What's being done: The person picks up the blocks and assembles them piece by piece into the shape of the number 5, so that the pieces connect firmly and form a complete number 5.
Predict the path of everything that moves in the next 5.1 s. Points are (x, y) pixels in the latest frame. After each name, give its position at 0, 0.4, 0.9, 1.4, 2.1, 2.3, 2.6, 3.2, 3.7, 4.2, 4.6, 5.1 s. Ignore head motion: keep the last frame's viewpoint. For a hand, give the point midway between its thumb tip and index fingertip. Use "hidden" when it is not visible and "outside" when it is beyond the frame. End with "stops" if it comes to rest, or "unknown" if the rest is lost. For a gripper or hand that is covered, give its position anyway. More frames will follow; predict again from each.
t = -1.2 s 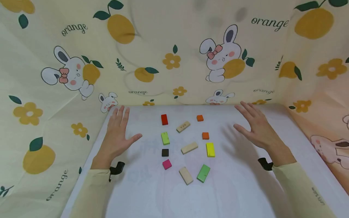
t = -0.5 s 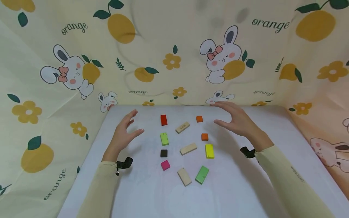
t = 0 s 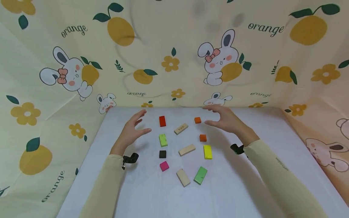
red rectangular block: (162, 121) (162, 121) (162, 121) (162, 121) (162, 121) (162, 121) (162, 121) (162, 121) (163, 121) (162, 121) (164, 120) (170, 121)
wooden block with printed marks: (181, 128) (181, 128) (181, 128) (181, 128) (181, 128) (181, 128) (181, 128) (181, 129) (180, 129) (181, 128) (183, 123) (184, 120)
left hand: (152, 119) (154, 118) (159, 120) (161, 119) (163, 119) (164, 119) (165, 119) (167, 120) (167, 120) (167, 121) (170, 121) (176, 122)
right hand: (207, 115) (202, 118) (197, 122) (194, 122) (191, 124) (190, 124) (188, 125) (186, 126) (186, 127) (187, 127) (190, 122) (191, 119)

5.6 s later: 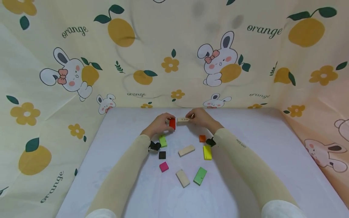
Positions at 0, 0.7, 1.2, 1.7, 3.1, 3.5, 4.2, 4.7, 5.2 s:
left hand: (178, 124) (179, 125) (179, 125) (180, 125) (180, 123) (184, 128) (186, 130) stops
right hand: (191, 120) (189, 121) (189, 122) (188, 122) (188, 120) (198, 115) (199, 120) stops

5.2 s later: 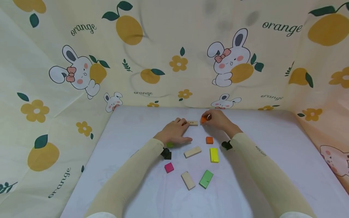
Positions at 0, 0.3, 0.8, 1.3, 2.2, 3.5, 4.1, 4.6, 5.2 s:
right hand: (205, 120) (203, 122) (201, 124) (202, 124) (201, 124) (203, 118) (193, 118) (188, 125) (188, 126)

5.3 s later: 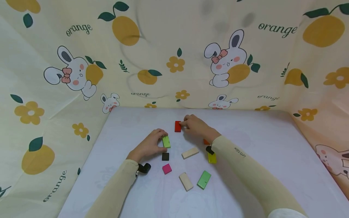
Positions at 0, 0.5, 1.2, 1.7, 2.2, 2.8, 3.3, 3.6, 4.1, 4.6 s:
lime green rectangular block: (166, 142) (167, 142) (175, 138) (177, 138) stops
left hand: (171, 142) (171, 142) (180, 138) (181, 137) (182, 138) (182, 138) (180, 142) stops

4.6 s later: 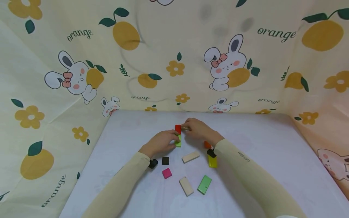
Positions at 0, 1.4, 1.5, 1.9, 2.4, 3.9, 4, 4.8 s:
plain long wooden block: (191, 157) (191, 157) (191, 157) (191, 157) (190, 156) (188, 140) (188, 140) (187, 143)
right hand: (187, 129) (200, 138) (199, 141) (194, 152) (194, 156) (194, 140) (193, 140) (192, 143)

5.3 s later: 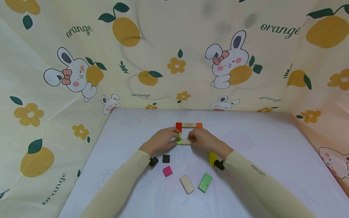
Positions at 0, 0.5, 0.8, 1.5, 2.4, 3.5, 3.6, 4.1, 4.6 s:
small orange block: (208, 144) (208, 144) (208, 144) (208, 144) (208, 144) (206, 141) (204, 141) (201, 142) (200, 142)
left hand: (182, 142) (182, 141) (184, 140) (189, 141) (194, 151) stops
right hand: (193, 142) (193, 142) (193, 142) (197, 136) (208, 134) (207, 142) (206, 141) (202, 142) (201, 143)

